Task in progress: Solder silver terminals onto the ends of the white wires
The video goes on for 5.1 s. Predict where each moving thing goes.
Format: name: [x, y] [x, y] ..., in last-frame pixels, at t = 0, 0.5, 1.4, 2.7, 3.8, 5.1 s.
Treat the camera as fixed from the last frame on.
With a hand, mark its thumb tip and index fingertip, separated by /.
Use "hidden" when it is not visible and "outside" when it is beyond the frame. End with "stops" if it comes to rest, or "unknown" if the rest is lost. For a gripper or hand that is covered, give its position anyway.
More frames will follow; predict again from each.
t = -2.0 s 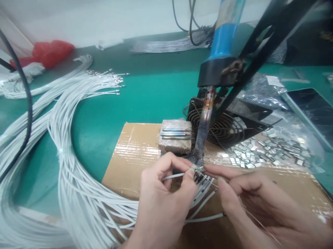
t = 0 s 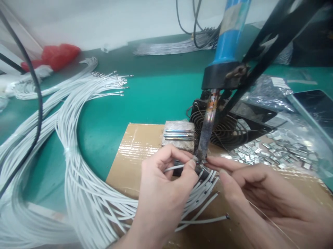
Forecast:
thin solder wire: [266, 218] [267, 220] [266, 220] [263, 220] [260, 218] [259, 217]

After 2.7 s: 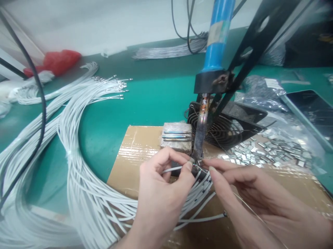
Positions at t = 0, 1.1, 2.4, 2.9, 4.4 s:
thin solder wire: [255, 214] [253, 214] [251, 212] [250, 210] hidden

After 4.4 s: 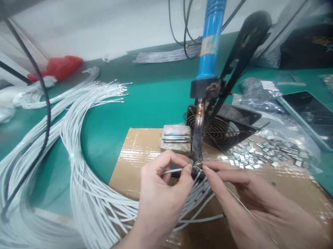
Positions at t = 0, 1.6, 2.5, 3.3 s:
white wire: [173, 171] outside stops
left hand: [191, 168]/[193, 173] [163, 226]/[171, 225] [189, 237]/outside [204, 209]/[198, 218]

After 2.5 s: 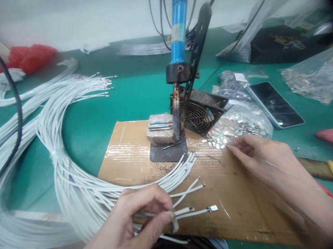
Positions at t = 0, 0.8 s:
thin solder wire: [286, 173] [282, 167]
left hand: [171, 205]/[169, 221] [184, 181]/[180, 191]
right hand: [226, 146]/[232, 148] [240, 152]/[242, 148]

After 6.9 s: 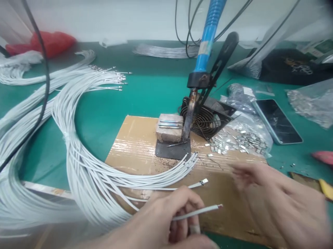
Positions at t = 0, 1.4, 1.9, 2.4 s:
thin solder wire: hidden [247, 184] [237, 185] [227, 185]
white wire: [195, 212] [165, 171] [165, 170] [168, 171]
silver terminal: hidden [210, 168] [200, 169] [189, 171]
left hand: [206, 243]/[200, 226] [183, 164]/[180, 170] [185, 164]/[180, 170] [189, 170]/[181, 174]
right hand: [248, 167]/[232, 172] [214, 167]/[214, 168] unknown

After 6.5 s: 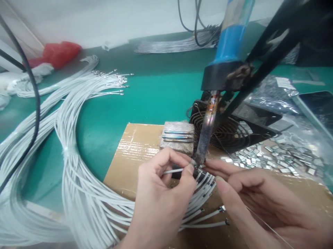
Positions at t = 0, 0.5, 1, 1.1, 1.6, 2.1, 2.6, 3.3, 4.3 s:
thin solder wire: hidden [266, 225] [265, 227] [265, 226] [264, 227] [262, 226] [263, 227] [261, 227] [256, 226]

